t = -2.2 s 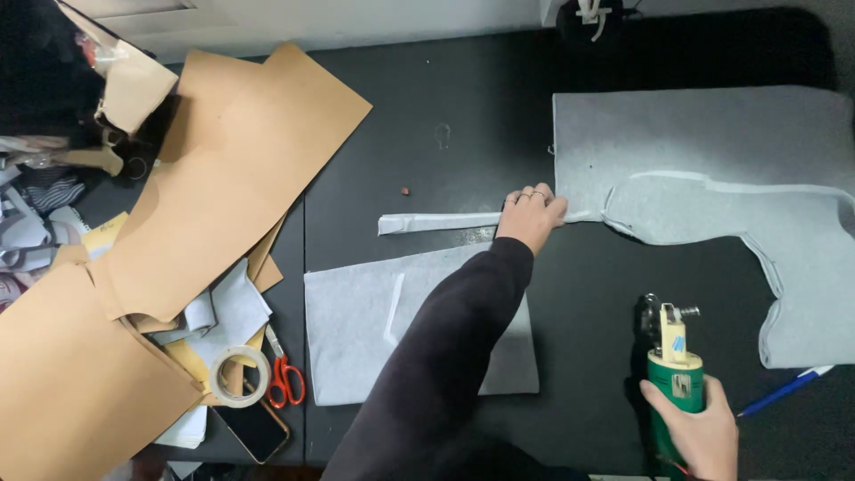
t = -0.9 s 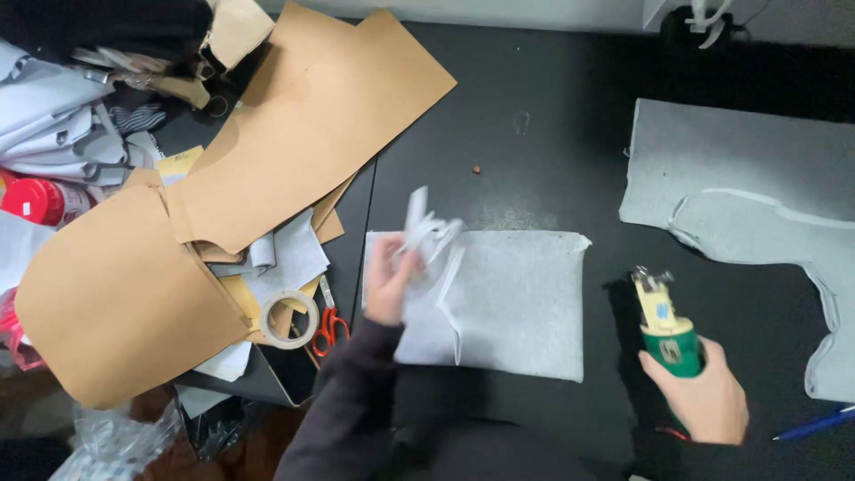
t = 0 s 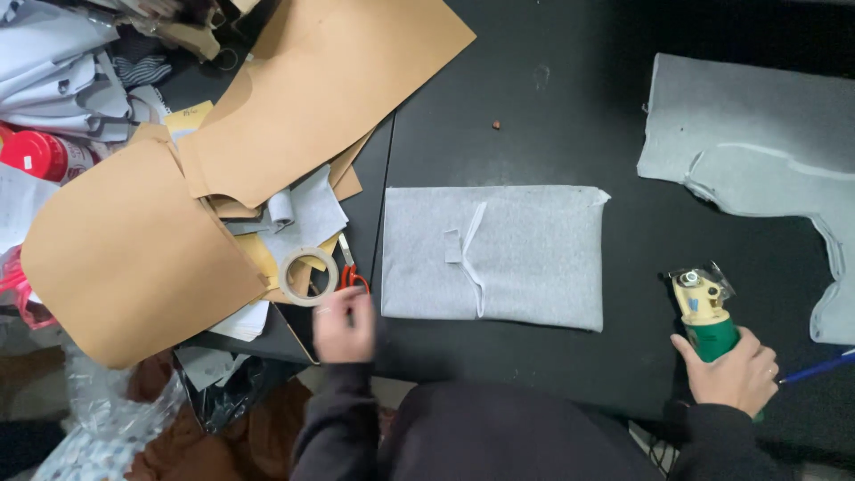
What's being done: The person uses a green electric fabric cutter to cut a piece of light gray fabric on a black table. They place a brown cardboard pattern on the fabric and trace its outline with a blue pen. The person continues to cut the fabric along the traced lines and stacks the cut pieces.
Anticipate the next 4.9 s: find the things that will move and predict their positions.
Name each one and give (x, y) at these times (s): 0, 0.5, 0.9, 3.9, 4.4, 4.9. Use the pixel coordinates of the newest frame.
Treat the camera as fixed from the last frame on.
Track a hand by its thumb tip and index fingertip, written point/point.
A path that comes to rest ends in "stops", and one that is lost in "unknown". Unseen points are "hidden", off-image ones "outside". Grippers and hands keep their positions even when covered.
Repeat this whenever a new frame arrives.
green electric fabric cutter: (709, 327) (791, 272) stops
folded gray fabric bodice panel: (493, 258) (552, 257) (563, 268) (581, 333) (561, 306) (563, 311)
left hand: (360, 307)/(350, 297) (670, 367)/(671, 306) (442, 264)/(432, 244) (371, 350)/(379, 342) (381, 285)/(379, 280) (400, 352)/(393, 335)
right hand: (675, 343)/(737, 349) (769, 350)/(825, 351) (744, 276)/(748, 271) unknown

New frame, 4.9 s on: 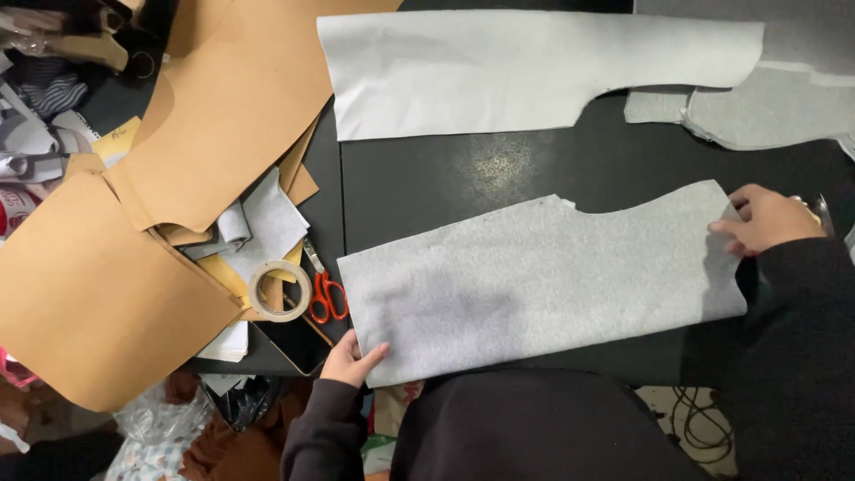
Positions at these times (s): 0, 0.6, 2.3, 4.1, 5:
blue pen: hidden hidden (623, 232) hidden (683, 306)
folded gray fabric bodice panel: (548, 283) (542, 281) (579, 224) stops
brown cardboard bodice pattern: (234, 107) (234, 107) outside (518, 271) (536, 298)
left hand: (384, 347)/(377, 329) (376, 356)/(363, 348) outside (359, 363)/(344, 360) (542, 357)/(562, 304)
right hand: (711, 226)/(738, 203) (722, 242)/(749, 224) (584, 240)/(572, 246) (662, 269)/(658, 262) (653, 317)/(679, 317)

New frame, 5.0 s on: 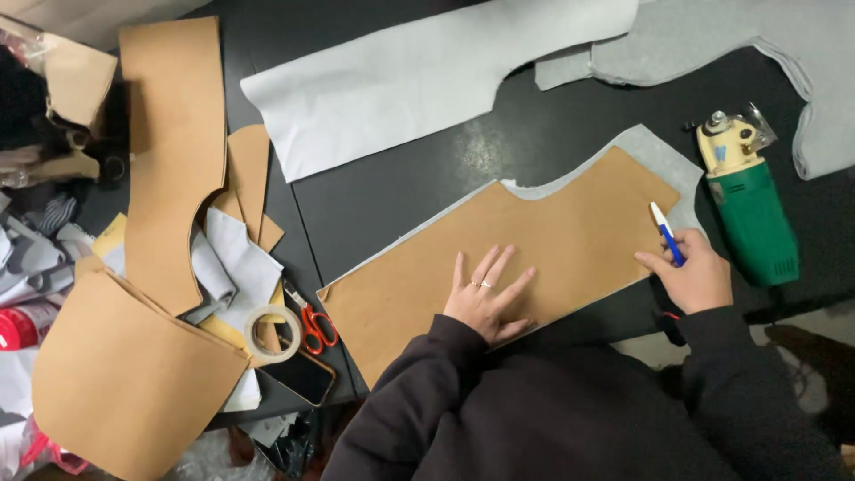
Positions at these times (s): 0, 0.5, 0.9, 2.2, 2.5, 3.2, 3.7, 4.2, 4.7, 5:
blue pen: (667, 234) (765, 190) (673, 168) (695, 273) (567, 196) (631, 176) (816, 119) (807, 214) stops
brown cardboard bodice pattern: (501, 267) (485, 258) (485, 258) (485, 258) (485, 258) (485, 258) (485, 258) (485, 258) (533, 280) (816, 422)
left hand: (533, 322)/(534, 266) (609, 267)/(637, 211) (612, 230)/(639, 199) (589, 262)/(613, 201) (550, 269)/(519, 201) (554, 276)/(503, 194) (562, 311)/(528, 231) (542, 310)/(528, 250) (547, 365)/(560, 355) (557, 376)/(568, 362)
right hand: (639, 253)/(668, 246) (714, 183)/(715, 177) (644, 159)/(645, 151) (664, 248)/(670, 244) (541, 195)/(541, 187) (598, 175)/(598, 175) (761, 144)/(764, 162) (691, 208)/(705, 209) (673, 279)/(662, 273) outside

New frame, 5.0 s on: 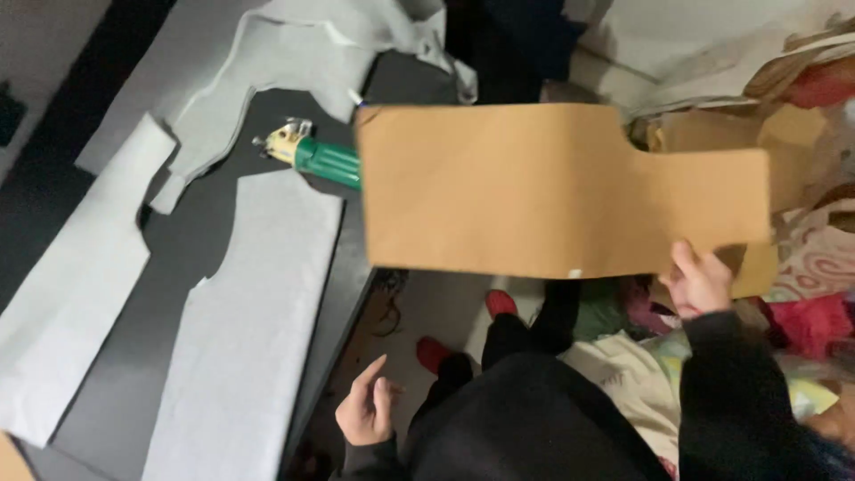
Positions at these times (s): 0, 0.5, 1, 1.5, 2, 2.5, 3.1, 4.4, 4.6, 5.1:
green electric fabric cutter: (321, 158) (321, 158) (321, 158) (321, 158) (386, 159) (438, 250) (418, 238) (358, 234) (360, 221) (387, 167)
folded gray fabric bodice panel: (247, 341) (247, 341) (247, 341) (247, 341) (247, 341) (247, 341) (247, 341) (247, 341) (247, 341) (308, 339)
brown cardboard bodice pattern: (561, 198) (733, 266) (769, 218) hidden hidden hidden hidden hidden hidden hidden
left hand: (378, 375)/(379, 356) (466, 339)/(467, 316) (492, 355)/(485, 334) (416, 323)/(408, 312) (370, 285)/(366, 272) (382, 268)/(372, 249) (375, 269)/(369, 249) (360, 272)/(360, 261) (359, 271)/(358, 261) (345, 231)/(332, 216)
right hand: (679, 249)/(679, 253) (727, 367)/(738, 377) (679, 274)/(680, 274) (374, 186)/(359, 146) (394, 176)/(398, 157) (437, 261)/(449, 241) (420, 249)/(431, 230) (356, 222)/(373, 229) (358, 213)/(376, 218) (397, 183)/(402, 162)

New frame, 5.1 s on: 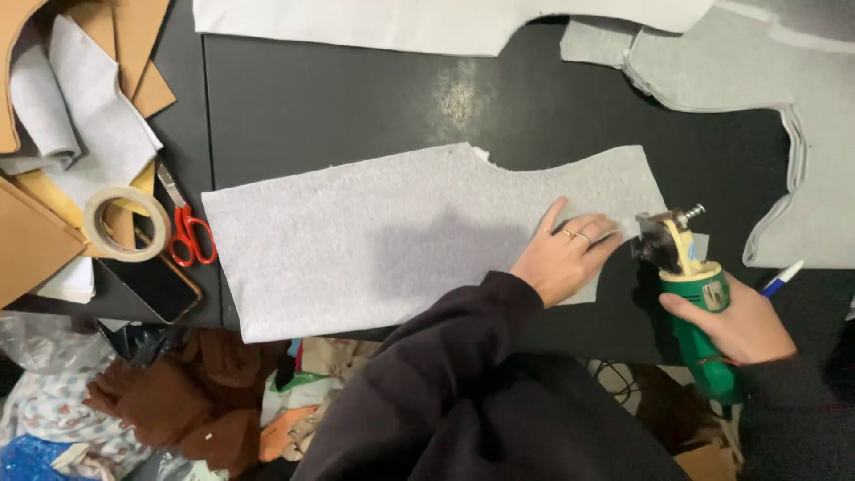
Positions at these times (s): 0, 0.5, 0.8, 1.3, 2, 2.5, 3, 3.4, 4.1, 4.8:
green electric fabric cutter: (693, 297) (702, 291) (695, 272) (687, 241) (678, 208) (697, 156) (686, 121) (672, 121) (613, 142) (576, 175)
left hand: (594, 263)/(616, 243) (598, 262)/(625, 236) (600, 259)/(625, 239) (601, 255)/(622, 237) (601, 253)/(621, 235) (589, 243)/(605, 228) (591, 238)/(603, 207) (588, 238)/(601, 207) (579, 238)/(595, 206) (457, 216)/(460, 193)
right hand: (664, 306)/(685, 293) (667, 295)/(690, 269) (662, 279)/(685, 252) (655, 251)/(678, 227) (647, 218)/(671, 197) (709, 195)/(709, 145) (731, 147)/(685, 110) (717, 146)/(675, 109) (655, 178)/(621, 112) (598, 215)/(588, 158)

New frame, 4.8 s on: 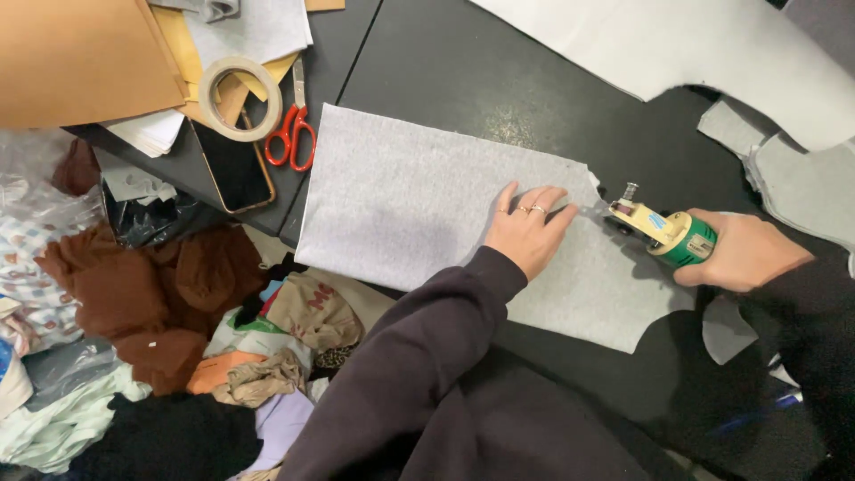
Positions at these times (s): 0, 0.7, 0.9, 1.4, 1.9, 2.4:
green electric fabric cutter: (675, 237) (638, 243) (631, 234) (628, 223) (682, 233) (783, 478)
thin curved gray fabric offcut: hidden (644, 175) (644, 175) (644, 175) (644, 175) (802, 221)
left hand: (556, 227)/(572, 207) (555, 234)/(572, 205) (554, 233)/(570, 206) (556, 236)/(565, 211) (562, 237)/(571, 212) (669, 212)/(678, 185)
right hand: (681, 280)/(685, 227) (619, 260)/(640, 235) (611, 251)/(633, 232) (607, 237)/(630, 223) (648, 247)/(685, 219) (751, 464)/(775, 458)

